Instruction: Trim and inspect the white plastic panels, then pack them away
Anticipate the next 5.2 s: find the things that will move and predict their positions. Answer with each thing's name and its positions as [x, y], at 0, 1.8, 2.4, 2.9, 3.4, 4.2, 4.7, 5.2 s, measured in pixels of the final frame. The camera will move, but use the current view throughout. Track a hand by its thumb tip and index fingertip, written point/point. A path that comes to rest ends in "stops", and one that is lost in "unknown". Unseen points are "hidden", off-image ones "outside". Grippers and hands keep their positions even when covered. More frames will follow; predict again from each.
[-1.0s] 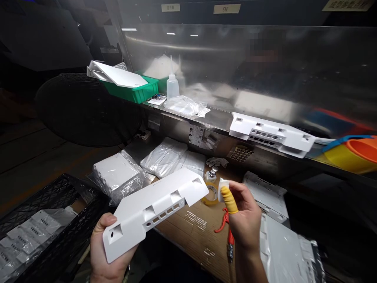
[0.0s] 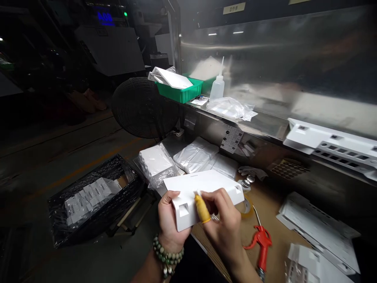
white plastic panel: [200, 195] [202, 201] [204, 188] [205, 200] [212, 207] [237, 208] [238, 207] [228, 188]
small white wipe: [198, 194] [173, 228] [171, 217] [284, 204] [279, 204] [304, 223] [306, 229] [309, 223]
left hand: [181, 191]/[188, 174] [183, 195]/[198, 180] [183, 185]/[199, 182] [152, 187]/[171, 181] [170, 190]/[183, 187] [213, 207]/[217, 206] [182, 176]/[211, 185] [215, 187]/[217, 180]
right hand: [203, 200]/[202, 198] [182, 236]/[174, 231] [177, 233]/[172, 220] [294, 202]/[292, 197] [281, 205]/[272, 197] [315, 223]/[297, 219] [309, 225]/[299, 241] [298, 220]/[316, 219]

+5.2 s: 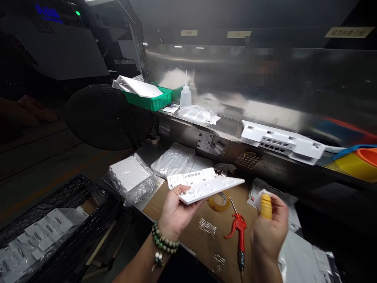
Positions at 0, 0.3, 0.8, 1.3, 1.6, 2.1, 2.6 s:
white plastic panel: [203, 186] [206, 183] [199, 176] [197, 178] [183, 183] [177, 194] hidden
small white wipe: [261, 199] [203, 202] [197, 212] [186, 216] [246, 190] [230, 190] [231, 175]
left hand: [191, 188]/[194, 180] [199, 186]/[207, 177] [192, 188]/[198, 169] [188, 187]/[197, 169] [156, 191]/[170, 162] [149, 208]/[159, 176] unknown
right hand: [254, 199]/[265, 194] [207, 213]/[205, 201] [210, 221]/[201, 211] [194, 218]/[190, 211] [249, 200]/[247, 192] [238, 198]/[232, 193] [235, 182]/[230, 177]

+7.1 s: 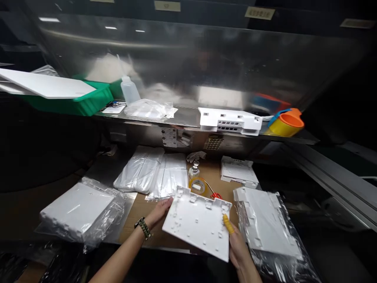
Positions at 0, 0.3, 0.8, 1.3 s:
white plastic panel: [199, 223] [225, 215] [214, 213] [183, 201]
left hand: [174, 200]/[176, 206] [173, 193]/[173, 190] [173, 185]/[172, 184] [175, 188]/[174, 186]
right hand: [223, 218]/[216, 217] [254, 224]/[244, 215] [231, 224]/[232, 217] [188, 211]/[190, 205]

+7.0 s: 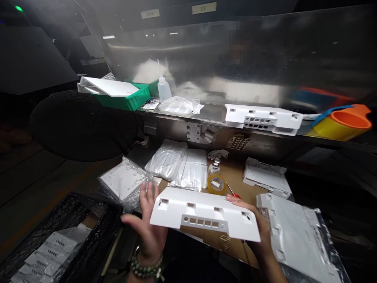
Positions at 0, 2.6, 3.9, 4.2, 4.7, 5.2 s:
white plastic panel: [204, 215] [186, 184] [193, 205] [199, 205] [200, 197] [187, 190]
small white wipe: hidden [198, 227] [260, 190] [249, 192] [248, 203] [227, 192]
left hand: [131, 200]/[155, 184] [159, 186]/[164, 171] [175, 203]/[176, 198] [181, 213]/[182, 206] [140, 199]/[160, 184] [166, 189]/[178, 179]
right hand: [235, 218]/[232, 206] [218, 219]/[211, 210] [255, 194]/[256, 186] [252, 191]/[246, 189] [248, 197]/[244, 198] [229, 198]/[228, 190]

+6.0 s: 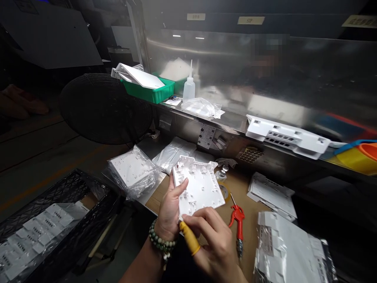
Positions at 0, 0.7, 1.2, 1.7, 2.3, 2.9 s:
white plastic panel: [197, 187] [185, 185] [186, 193] [194, 203] [198, 196] [195, 193]
small white wipe: [181, 221] [247, 203] [238, 200] [245, 180] [214, 188] [210, 188]
left hand: [188, 178]/[178, 164] [161, 177]/[175, 165] [162, 184]/[173, 171] [169, 194]/[166, 180] [201, 200]/[200, 182] [201, 199]/[203, 183]
right hand: [193, 228]/[186, 222] [254, 214]/[248, 204] [244, 208]/[237, 202] [252, 190]/[244, 180] [222, 195]/[218, 188] [217, 193]/[214, 188]

